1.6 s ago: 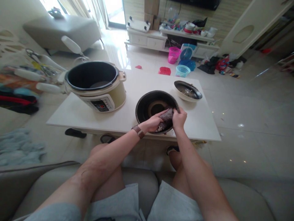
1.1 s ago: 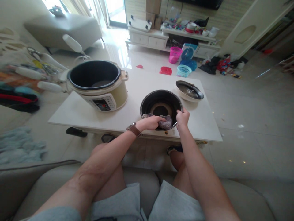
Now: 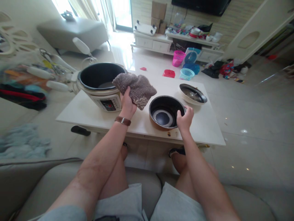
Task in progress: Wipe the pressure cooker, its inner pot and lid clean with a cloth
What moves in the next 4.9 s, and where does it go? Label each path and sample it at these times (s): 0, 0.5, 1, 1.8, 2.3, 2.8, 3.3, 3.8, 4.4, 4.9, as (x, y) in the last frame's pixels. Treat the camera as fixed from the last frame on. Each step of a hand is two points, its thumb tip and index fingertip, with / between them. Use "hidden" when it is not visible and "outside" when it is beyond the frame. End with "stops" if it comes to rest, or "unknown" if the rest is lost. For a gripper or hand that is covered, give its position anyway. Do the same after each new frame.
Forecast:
gray-brown cloth: (136, 89) (134, 89) (160, 95) (155, 96) (163, 97) (153, 98) (165, 99) (151, 99) (162, 98) (153, 97)
left hand: (131, 82)/(129, 80) (132, 85)/(124, 79) (158, 106)/(163, 97) (157, 101)/(158, 100) (164, 107)/(166, 97) (155, 99)/(156, 100) (166, 109)/(168, 99) (154, 98)/(154, 100) (165, 106)/(166, 98) (156, 100)/(156, 100)
right hand: (178, 112)/(180, 109) (167, 113)/(168, 118) (180, 105)/(182, 115) (181, 104)/(185, 116) (181, 104)/(184, 116) (182, 104)/(184, 116) (182, 103)/(184, 116) (180, 105)/(185, 116) (183, 103)/(188, 116) (183, 104)/(186, 116)

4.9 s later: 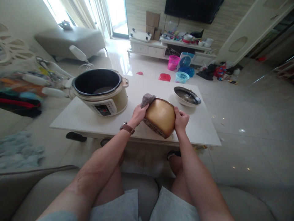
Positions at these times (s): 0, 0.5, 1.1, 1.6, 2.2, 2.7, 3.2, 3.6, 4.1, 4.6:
gray-brown cloth: (147, 101) (149, 99) (151, 103) (143, 104) (151, 99) (142, 101) (150, 98) (141, 105) (152, 101) (141, 103)
left hand: (149, 103)/(150, 103) (149, 102)/(150, 103) (156, 110)/(156, 101) (146, 102)/(148, 104) (153, 105)/(153, 101) (145, 102)/(146, 103) (152, 106)/(153, 99) (145, 103)/(146, 106) (155, 110)/(157, 100) (144, 103)/(145, 104)
right hand: (176, 106)/(180, 118) (177, 108)/(179, 119) (174, 105)/(177, 116) (175, 108)/(180, 118) (174, 107)/(177, 117) (175, 108)/(176, 117) (176, 107)/(177, 117) (176, 108)/(178, 118) (176, 107)/(175, 113) (174, 109)/(177, 119)

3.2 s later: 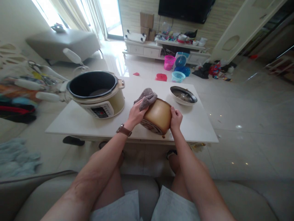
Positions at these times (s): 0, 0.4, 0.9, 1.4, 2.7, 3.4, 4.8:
gray-brown cloth: (146, 99) (138, 105) (148, 101) (137, 104) (145, 103) (142, 102) (142, 99)
left hand: (148, 106)/(149, 100) (142, 103)/(143, 106) (152, 110)/(153, 100) (141, 103)/(142, 105) (151, 112)/(151, 101) (145, 106)/(145, 103) (144, 104)/(144, 100)

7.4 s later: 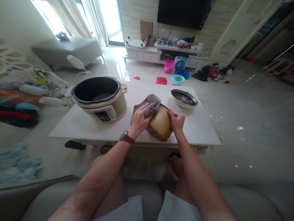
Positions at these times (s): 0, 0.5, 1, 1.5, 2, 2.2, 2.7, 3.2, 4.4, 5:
gray-brown cloth: (148, 106) (140, 107) (151, 106) (137, 110) (144, 105) (146, 104) (142, 103) (148, 104) (139, 107) (144, 102)
left hand: (152, 113)/(153, 105) (142, 108)/(143, 108) (155, 115)/(155, 105) (141, 107)/(142, 109) (148, 110)/(147, 103) (150, 111)/(149, 103) (144, 107)/(144, 105) (151, 112)/(151, 103) (141, 107)/(142, 107) (145, 107)/(145, 104)

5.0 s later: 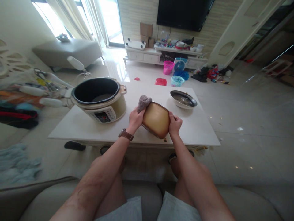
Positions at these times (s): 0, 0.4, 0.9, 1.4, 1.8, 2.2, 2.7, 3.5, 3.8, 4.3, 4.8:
gold inner pot with black lining: (156, 120) (153, 120) (155, 120) (155, 120) (155, 119) (153, 119) (150, 119) (155, 119) (157, 121) (156, 118) (169, 111)
gray-brown cloth: (144, 103) (139, 107) (142, 104) (142, 103) (143, 104) (138, 103) (138, 104) (139, 107) (149, 107) (137, 108) (156, 111)
left hand: (145, 108)/(145, 105) (141, 108)/(142, 108) (143, 108)/(144, 106) (144, 108)/(144, 106) (146, 109)/(145, 103) (140, 108)/(138, 108) unknown

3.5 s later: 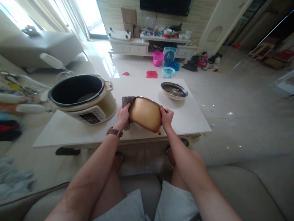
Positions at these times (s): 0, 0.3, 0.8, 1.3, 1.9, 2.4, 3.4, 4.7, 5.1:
gold inner pot with black lining: (145, 114) (148, 115) (147, 112) (160, 104) (156, 104) (149, 107) (151, 107) (139, 106) (144, 107)
gray-brown cloth: (127, 103) (137, 102) (126, 105) (145, 105) (149, 108) (125, 106) (131, 103) (165, 105) (183, 103)
left hand: (130, 103)/(132, 104) (143, 113)/(142, 102) (126, 103)/(129, 102) (154, 117)/(153, 104) (158, 122)/(158, 108) (123, 98)/(128, 98) (112, 96)/(123, 94) (147, 112)/(147, 115) (148, 118)/(149, 120)
right hand: (160, 104)/(165, 115) (159, 102)/(163, 112) (164, 103)/(166, 113) (175, 104)/(168, 106) (174, 105)/(167, 106) (168, 98)/(168, 110) (142, 118)/(148, 121) (175, 100)/(175, 98) (186, 101)/(184, 99)

